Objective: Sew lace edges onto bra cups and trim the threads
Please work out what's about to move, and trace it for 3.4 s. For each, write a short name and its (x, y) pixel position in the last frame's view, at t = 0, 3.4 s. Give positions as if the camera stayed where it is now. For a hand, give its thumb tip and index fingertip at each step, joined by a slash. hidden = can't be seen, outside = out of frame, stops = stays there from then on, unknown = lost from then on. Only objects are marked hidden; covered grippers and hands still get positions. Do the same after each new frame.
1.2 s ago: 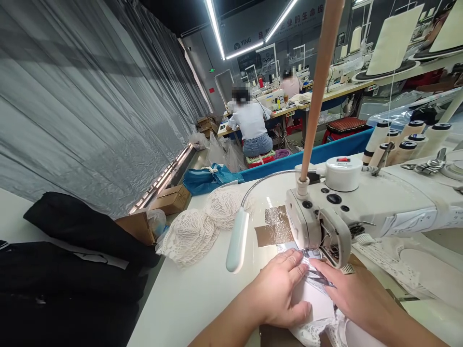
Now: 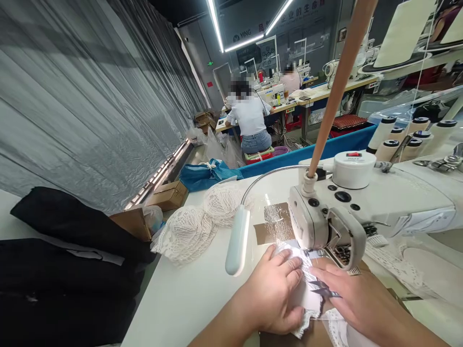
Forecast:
left hand: (306, 316)/(308, 275) (152, 255)/(161, 248)
right hand: (340, 295)/(307, 271) (219, 246)/(211, 232)

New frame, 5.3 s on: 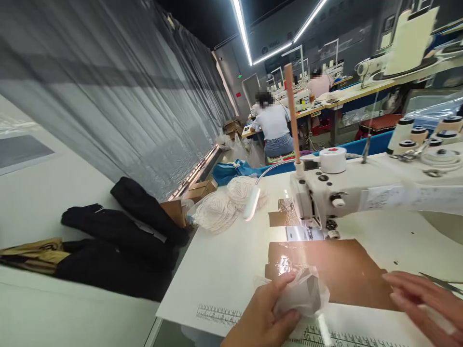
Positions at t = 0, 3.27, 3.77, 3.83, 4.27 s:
lace-covered bra cup: (304, 292) (297, 336) (294, 339) (293, 336) (300, 331)
left hand: (296, 323)/(290, 278) outside/(300, 322) outside (266, 340)/(247, 339) (296, 344)/(295, 329)

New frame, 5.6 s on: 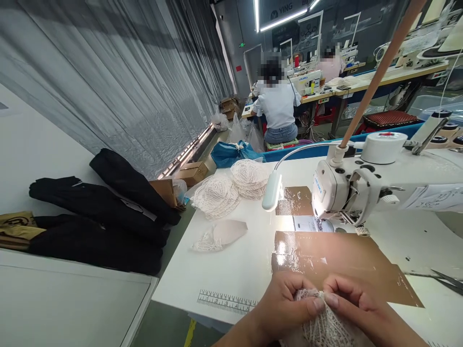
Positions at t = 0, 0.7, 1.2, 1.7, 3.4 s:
lace-covered bra cup: (322, 320) (298, 240) (306, 249) (302, 237) (236, 242)
lace-covered bra cup: (221, 236) (221, 236) (221, 236) (221, 236) (267, 285)
left hand: (326, 306)/(314, 307) (324, 258)/(324, 259) (321, 245)/(327, 242) (317, 234)/(323, 233) (263, 277)/(264, 301)
right hand: (321, 289)/(335, 309) (341, 246)/(331, 252) (348, 254)/(324, 246) (346, 253)/(319, 235) (305, 323)/(292, 255)

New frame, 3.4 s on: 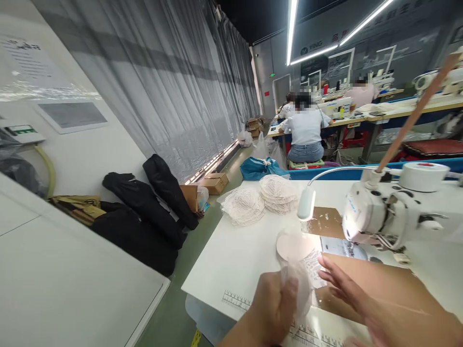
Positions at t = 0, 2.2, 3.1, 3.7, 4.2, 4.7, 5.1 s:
lace-covered bra cup: (297, 291) hidden (371, 334) (348, 317) (373, 321) (360, 330) (358, 331)
left hand: (296, 278)/(294, 304) (313, 303)/(310, 265) (355, 338)/(353, 301) (312, 276)/(328, 289) (340, 336)/(332, 336) outside/(365, 341) (366, 319)/(355, 320)

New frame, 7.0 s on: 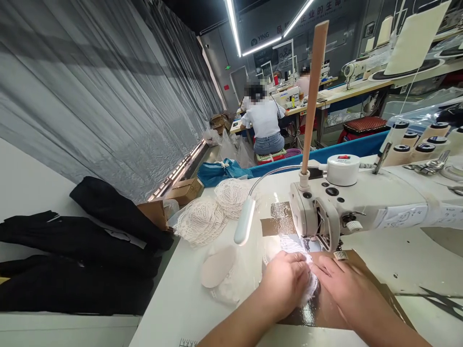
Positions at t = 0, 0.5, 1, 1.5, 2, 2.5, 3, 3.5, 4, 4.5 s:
lace-covered bra cup: (293, 268) (290, 255) (287, 251) (303, 301) (307, 298) (298, 283) (295, 275) (296, 276) (292, 271) (290, 271)
left hand: (308, 272)/(311, 276) (303, 260)/(310, 255) (297, 256)/(304, 243) (298, 310)/(319, 313) (309, 285)/(313, 262) (298, 275)/(307, 251) (300, 274)/(298, 279) (297, 284)/(305, 279) (304, 288)/(315, 282) (305, 289)/(315, 279)
right hand: (335, 280)/(310, 267) (340, 273)/(309, 255) (339, 277)/(307, 262) (331, 275)/(314, 269) (332, 273)/(313, 268) (331, 270)/(311, 264) (336, 275)/(321, 271) (339, 292)/(330, 300) (340, 292)/(329, 300) (338, 289)/(321, 290)

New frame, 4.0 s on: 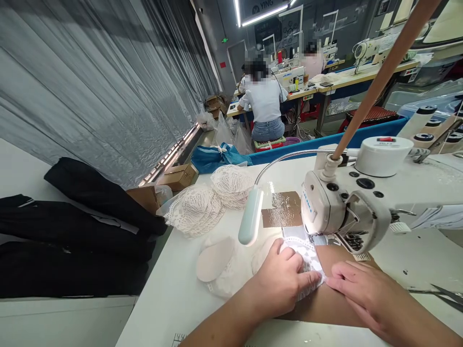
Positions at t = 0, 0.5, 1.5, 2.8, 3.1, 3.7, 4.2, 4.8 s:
lace-covered bra cup: (295, 264) (293, 264) (286, 240) (304, 280) (306, 282) (306, 281) (298, 259) (289, 245)
left hand: (309, 284)/(320, 277) (311, 285)/(321, 274) (300, 259)/(311, 246) (314, 276)/(309, 273) (315, 281)/(312, 269) (316, 288)/(317, 259) (301, 269)/(314, 250) (305, 254)/(311, 243)
right hand: (345, 287)/(333, 294) (344, 284)/(325, 284) (339, 264)/(314, 252) (336, 269)/(315, 261) (335, 271)/(316, 264) (338, 270)/(315, 261) (336, 263)/(312, 248) (333, 262)/(311, 247)

